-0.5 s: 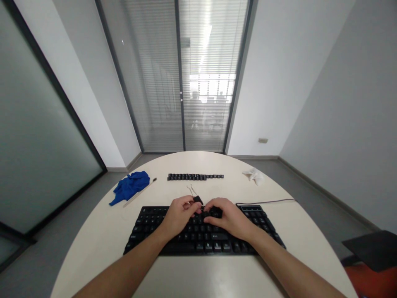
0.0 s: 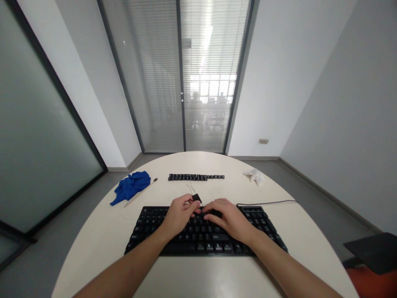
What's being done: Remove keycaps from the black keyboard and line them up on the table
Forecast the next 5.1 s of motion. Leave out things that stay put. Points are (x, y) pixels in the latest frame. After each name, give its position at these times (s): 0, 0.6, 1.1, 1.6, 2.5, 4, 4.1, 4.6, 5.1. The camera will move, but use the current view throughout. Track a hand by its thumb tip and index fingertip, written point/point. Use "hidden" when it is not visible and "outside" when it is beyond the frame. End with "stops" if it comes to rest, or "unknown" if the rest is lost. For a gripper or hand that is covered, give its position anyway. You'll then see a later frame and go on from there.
small black keycap: hidden hidden hidden (205, 212) (216, 197) (209, 178) stops
right hand: (205, 218)/(202, 214) (205, 214)/(205, 217) (206, 218)/(204, 210) (206, 219)/(205, 209) (218, 199)/(217, 197) (211, 180)/(210, 178) (211, 180)/(210, 178) (214, 182)/(211, 176) (221, 216)/(218, 209)

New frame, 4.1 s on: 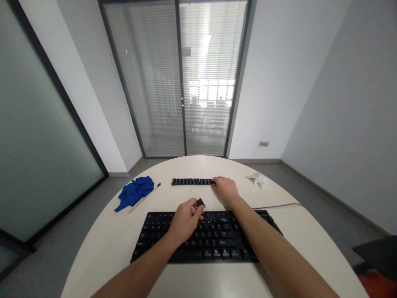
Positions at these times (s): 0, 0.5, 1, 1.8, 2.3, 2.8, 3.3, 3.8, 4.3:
black binder clip: (200, 203) (200, 202) (200, 204) (211, 214) (201, 205) (204, 207) (200, 204) stops
small black keycap: hidden hidden hidden hidden hidden hidden (209, 218) (219, 206) (221, 199)
left hand: (204, 205)/(202, 212) (205, 205)/(203, 211) (205, 206)/(203, 212) (210, 215)/(207, 222) (206, 208)/(205, 211) (208, 210)/(207, 216) (206, 206)/(203, 212) stops
right hand: (214, 184)/(213, 182) (217, 186)/(214, 179) (227, 221)/(223, 214) (223, 224)/(213, 215) (213, 224)/(209, 219) (214, 229)/(212, 219) (213, 228)/(210, 222) (219, 209)/(217, 206) (221, 202)/(220, 198)

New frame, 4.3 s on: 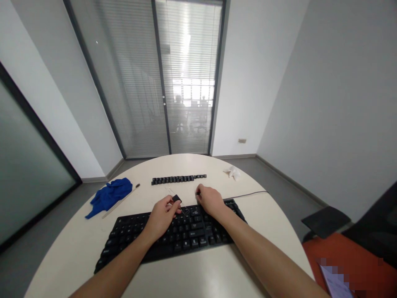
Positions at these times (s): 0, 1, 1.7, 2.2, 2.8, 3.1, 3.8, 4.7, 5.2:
black binder clip: (176, 199) (177, 198) (177, 199) (177, 199) (177, 198) (177, 198) (179, 201) (194, 201) (192, 201)
small black keycap: (198, 192) (196, 178) stops
left hand: (182, 200)/(179, 206) (181, 200)/(180, 206) (182, 200)/(180, 206) (182, 200)/(180, 206) (182, 200)/(180, 206) (182, 201)/(180, 206) (184, 203)/(182, 210) (198, 208)/(197, 198) (195, 207)/(194, 199)
right hand: (199, 195)/(199, 192) (198, 182)/(197, 180) (197, 180)/(196, 178) (198, 181)/(196, 179) (199, 179)/(197, 178) (198, 179)/(197, 177) (198, 202)/(197, 198) (196, 209)/(195, 214) (196, 210)/(194, 212)

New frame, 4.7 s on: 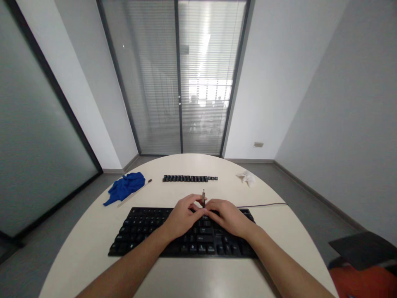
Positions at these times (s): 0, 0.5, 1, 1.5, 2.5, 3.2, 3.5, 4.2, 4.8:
black binder clip: (203, 203) (202, 203) (200, 201) (200, 202) (204, 206) (200, 202) (200, 202) (198, 200) (194, 195)
wide black keycap: hidden hidden hidden hidden hidden hidden hidden (206, 208) (213, 196)
left hand: (207, 211)/(207, 201) (204, 209)/(204, 201) (204, 207)/(204, 199) (205, 207)/(206, 201) (208, 213)/(209, 209) (206, 209)/(205, 207) (206, 209)/(205, 206) (203, 205)/(203, 198) (198, 199)/(198, 193)
right hand: (205, 212)/(203, 217) (205, 213)/(203, 214) (205, 218)/(201, 212) (204, 219)/(200, 214) (212, 218)/(208, 216) (211, 215)/(205, 216) (210, 219)/(205, 216) (206, 214)/(202, 211) (219, 199)/(216, 196)

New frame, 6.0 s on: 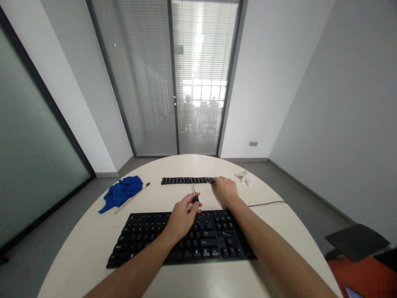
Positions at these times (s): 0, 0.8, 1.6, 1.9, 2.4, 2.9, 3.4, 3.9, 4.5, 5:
black binder clip: (195, 199) (196, 200) (199, 198) (199, 200) (207, 211) (200, 200) (192, 195) (198, 199) stops
small black keycap: hidden hidden hidden hidden hidden hidden (204, 209) (204, 209) (224, 190) (220, 182)
left hand: (200, 202)/(200, 194) (201, 203)/(202, 196) (202, 202)/(204, 200) (203, 204)/(204, 201) (209, 214)/(211, 217) (204, 204)/(203, 206) (198, 195)/(196, 195) (202, 201)/(202, 201) stops
right hand: (216, 182)/(215, 183) (216, 184)/(217, 174) (211, 208)/(211, 208) (212, 207)/(210, 209) (212, 207)/(211, 210) (211, 206)/(210, 210) (208, 213)/(203, 207) (208, 210)/(202, 209) (226, 192)/(223, 190) (223, 184)/(220, 181)

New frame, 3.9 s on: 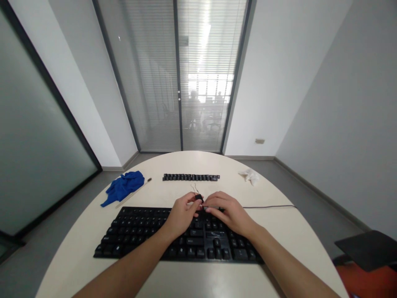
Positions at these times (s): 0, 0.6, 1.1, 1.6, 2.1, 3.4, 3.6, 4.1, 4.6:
black binder clip: (198, 197) (198, 196) (199, 197) (199, 197) (199, 197) (199, 198) (199, 198) (200, 198) (205, 205)
small black keycap: (204, 208) (226, 189) (223, 180) (220, 178) stops
left hand: (203, 200)/(203, 200) (202, 199)/(203, 201) (202, 199)/(203, 201) (203, 200)/(203, 201) (203, 200)/(204, 201) (203, 201)/(204, 201) (203, 200)/(204, 202) (203, 201)/(205, 200) (208, 208)/(212, 209)
right hand: (208, 209)/(203, 208) (229, 191)/(226, 189) (226, 182)/(223, 179) (223, 181)/(221, 178) (222, 181)/(220, 178) (220, 180)/(219, 178) (221, 181)/(219, 178) (221, 181)/(220, 177) (221, 186)/(222, 189)

